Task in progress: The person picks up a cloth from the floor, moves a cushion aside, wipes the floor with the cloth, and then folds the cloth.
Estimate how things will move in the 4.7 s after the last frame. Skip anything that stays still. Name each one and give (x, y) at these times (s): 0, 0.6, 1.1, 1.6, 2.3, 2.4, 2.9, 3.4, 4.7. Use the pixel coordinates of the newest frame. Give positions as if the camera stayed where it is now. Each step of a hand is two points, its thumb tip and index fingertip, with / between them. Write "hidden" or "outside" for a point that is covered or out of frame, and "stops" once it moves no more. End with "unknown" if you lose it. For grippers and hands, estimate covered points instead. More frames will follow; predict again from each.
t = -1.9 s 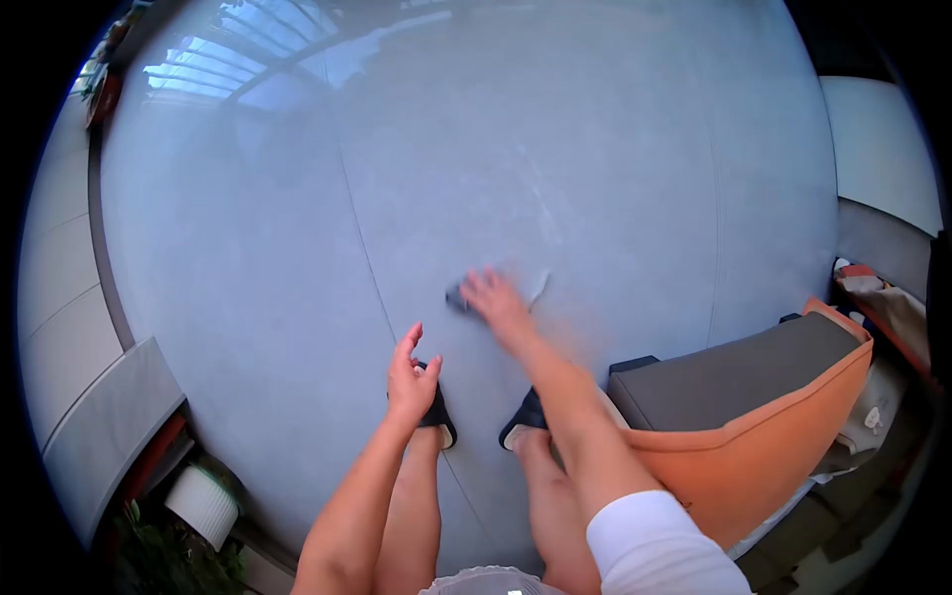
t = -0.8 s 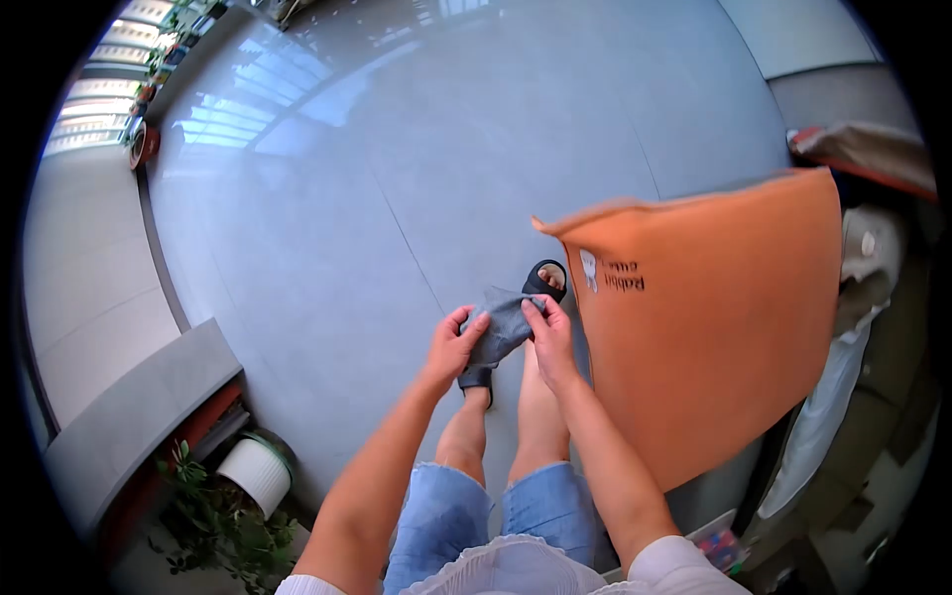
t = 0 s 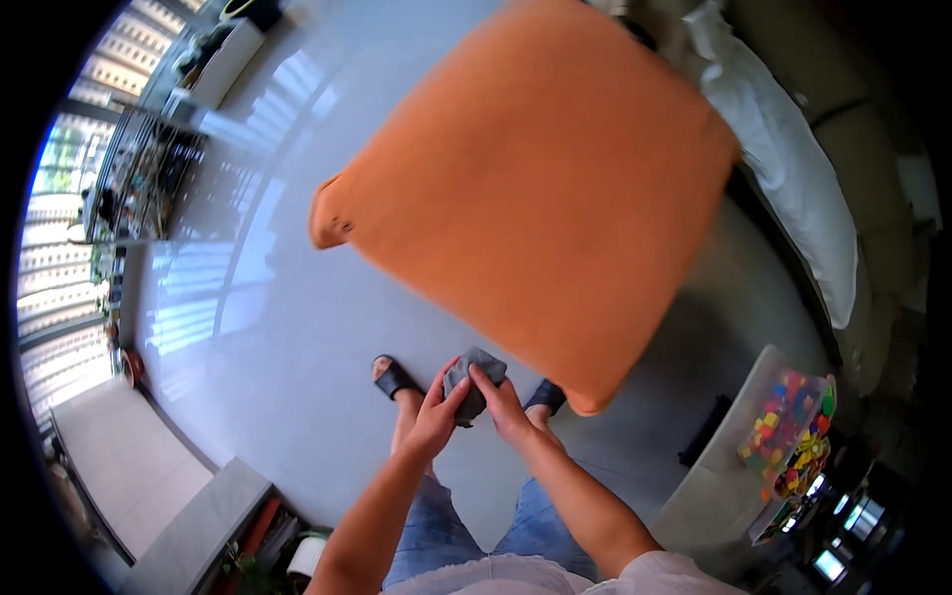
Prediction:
gray cloth: (474, 379) (707, 302) (744, 237) (727, 193) (711, 179) (713, 176) (711, 179) (674, 136) (494, 42)
ottoman with orange cushion cover: (535, 201) (535, 201) (535, 201) (535, 201) (533, 187) (536, 187) (537, 186) (490, 161) (325, 94)
left hand: (462, 379)/(463, 359) (671, 311)/(662, 297) (701, 248)/(683, 247) (668, 250)/(654, 257) (654, 275)/(651, 284) (649, 280)/(646, 291) (639, 289)/(641, 299) (585, 253)/(587, 263) (427, 98)/(396, 135)
right hand: (473, 368)/(466, 368) (714, 285)/(706, 285) (750, 221)/(742, 215) (726, 176)/(724, 178) (703, 167)/(700, 171) (705, 163)/(702, 168) (705, 169)/(702, 170) (667, 126)/(662, 123) (485, 33)/(484, 32)

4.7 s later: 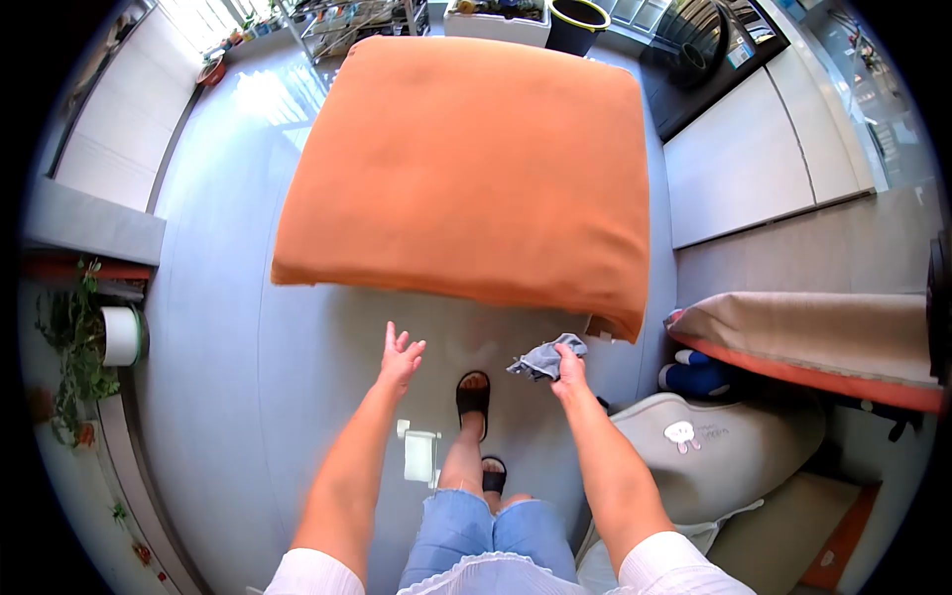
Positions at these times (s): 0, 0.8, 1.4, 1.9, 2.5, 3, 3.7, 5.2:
gray cloth: (546, 357) (350, 493) (294, 456) (267, 374) (311, 291) (280, 293) (261, 270) (209, 266)
left hand: (424, 343)/(388, 323) (339, 500)/(343, 494) (281, 481)/(281, 470) (257, 421)/(257, 414) (269, 368)/(271, 357) (254, 357)/(258, 352) (237, 370)/(241, 366) (237, 368)/(217, 357)
right hand: (553, 344)/(559, 339) (349, 507)/(356, 480) (295, 468)/(297, 445) (266, 381)/(270, 360) (304, 295)/(306, 275) (290, 298)/(276, 292) (262, 279)/(253, 265) (213, 275)/(203, 267)

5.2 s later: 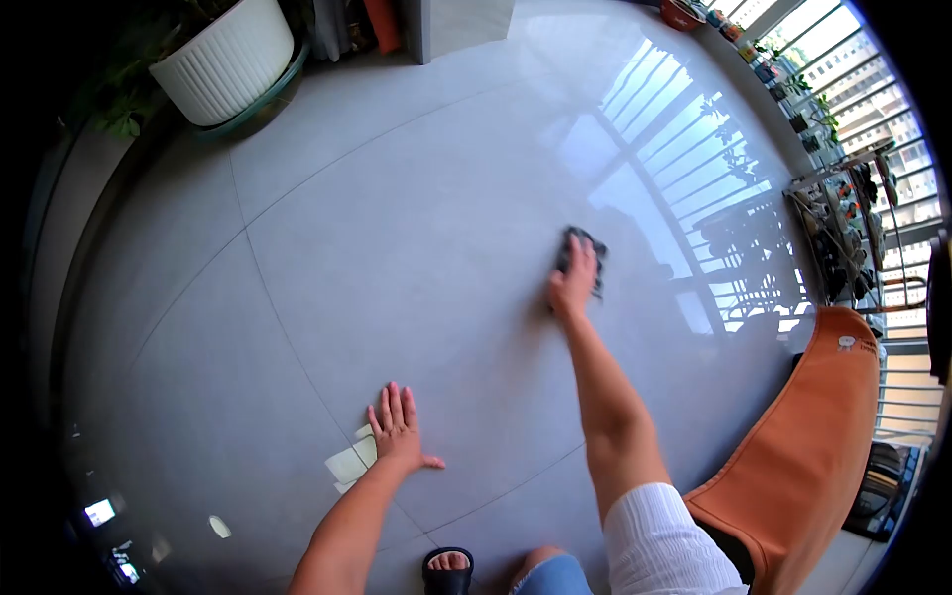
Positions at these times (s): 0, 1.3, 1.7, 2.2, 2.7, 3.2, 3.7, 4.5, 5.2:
gray cloth: (582, 257) (470, 405) (613, 328) (626, 288) (659, 411) (672, 459) (594, 521) (609, 471) (560, 545)
left hand: (443, 468)/(401, 390) (440, 466)/(401, 388) (490, 450)/(454, 371) (492, 450)/(451, 369) (491, 452)/(453, 371) (508, 484)/(516, 450) (529, 552)/(543, 526) (536, 564)/(543, 526) (519, 575)/(527, 546)
right hand: (563, 273)/(567, 236) (482, 438)/(454, 420) (595, 345)/(606, 313) (612, 307)/(616, 273) (639, 425)/(659, 398) (657, 466)/(681, 448) (600, 533)/(594, 526) (604, 495)/(600, 481) (561, 561)/(549, 558)

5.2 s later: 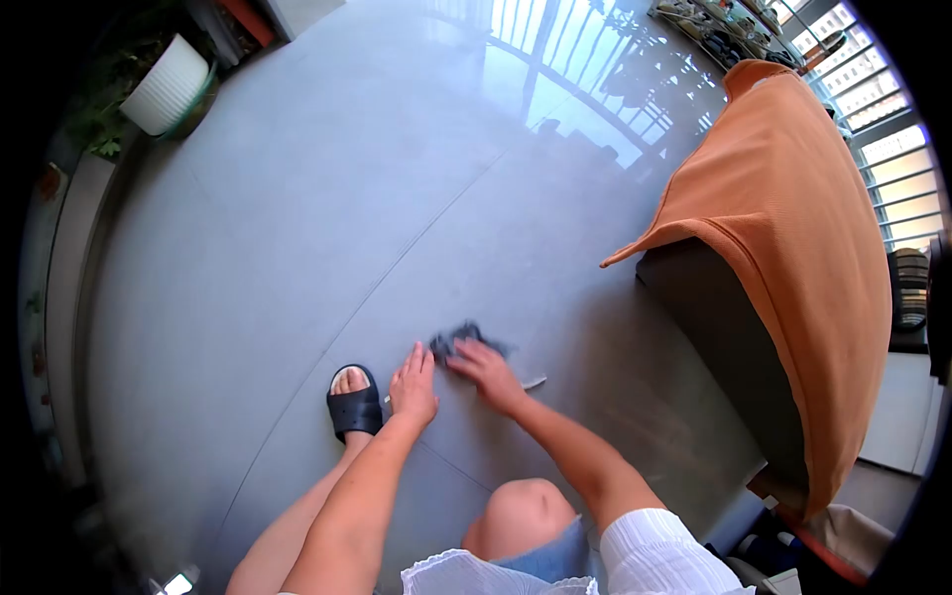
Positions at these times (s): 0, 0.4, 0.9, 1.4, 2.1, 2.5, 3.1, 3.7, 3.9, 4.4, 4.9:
gray cloth: (464, 344) (513, 288) (427, 229) (397, 386) (431, 250) (342, 384) (395, 438) (443, 417) (500, 323) (570, 430) (612, 427)
left hand: (436, 403)/(428, 353) (407, 435)/(382, 389) (365, 419)/(320, 374) (370, 443)/(332, 401) (361, 437)/(316, 402) (348, 442)/(313, 410) (366, 466)/(323, 442) (384, 466)/(374, 424) (403, 432)/(413, 393) (449, 440)/(469, 408) (458, 433)/(468, 398)
right hand: (480, 375)/(451, 359) (495, 314)/(503, 275) (430, 252)/(412, 224) (430, 392)/(399, 392) (431, 276)/(413, 242) (364, 391)/(339, 402) (419, 443)/(399, 457) (478, 419)/(451, 415) (509, 359)/(485, 327) (582, 462)/(568, 429) (624, 447)/(642, 420)

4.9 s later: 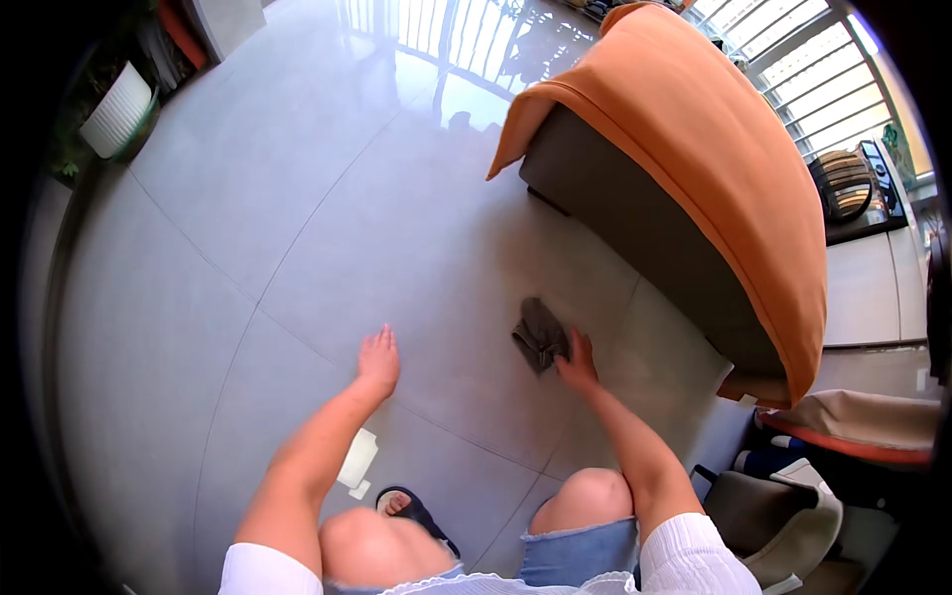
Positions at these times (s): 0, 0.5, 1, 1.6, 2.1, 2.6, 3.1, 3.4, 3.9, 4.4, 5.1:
gray cloth: (540, 335) (530, 299) (529, 329) (549, 325) (591, 307) (578, 310) (560, 348) (648, 434) (692, 418) (634, 448) (690, 454)
left hand: (388, 367)/(392, 329) (461, 416)/(436, 370) (461, 432)/(436, 393) (478, 433)/(461, 394) (520, 423)/(510, 364) (541, 407)/(541, 335) (534, 407)/(538, 336) (539, 403)/(549, 337) (589, 469)/(613, 413) (588, 467)/(615, 414) (602, 498)/(624, 460)
right hand: (558, 353)/(569, 322) (528, 310)/(526, 289) (534, 341)/(525, 325) (562, 335)/(550, 322) (592, 324)/(590, 307) (585, 327)/(582, 308) (569, 372)/(566, 350) (643, 449)/(653, 427) (689, 425)/(700, 412) (643, 460)/(635, 444) (680, 467)/(688, 452)

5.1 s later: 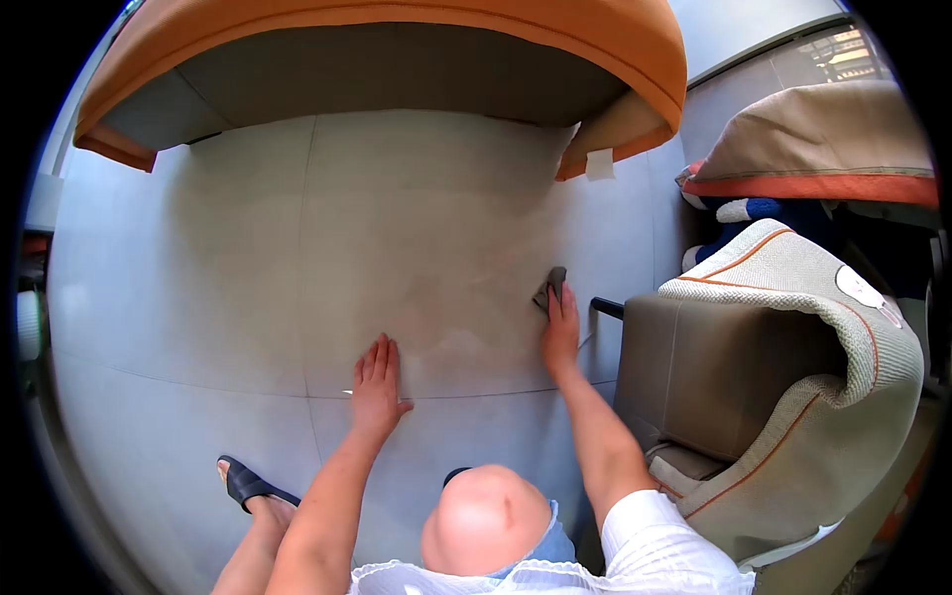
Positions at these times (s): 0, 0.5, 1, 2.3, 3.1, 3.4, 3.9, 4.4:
gray cloth: (552, 290) (459, 273) (349, 270) (270, 481) (168, 351) (180, 466) (194, 422) (220, 448)
left hand: (404, 408)/(390, 345) (362, 410)/(347, 360) (311, 462)/(277, 432) (295, 507)/(249, 507) (258, 506)/(219, 509) (260, 506)/(222, 507) (260, 506)/(219, 509) (311, 521)/(281, 524)
right hand: (545, 316)/(546, 288) (459, 298)/(455, 276) (353, 287)/(348, 271) (277, 476)/(270, 481) (183, 354)/(163, 349) (189, 456)/(181, 468) (209, 421)/(195, 428) (236, 442)/(221, 450)

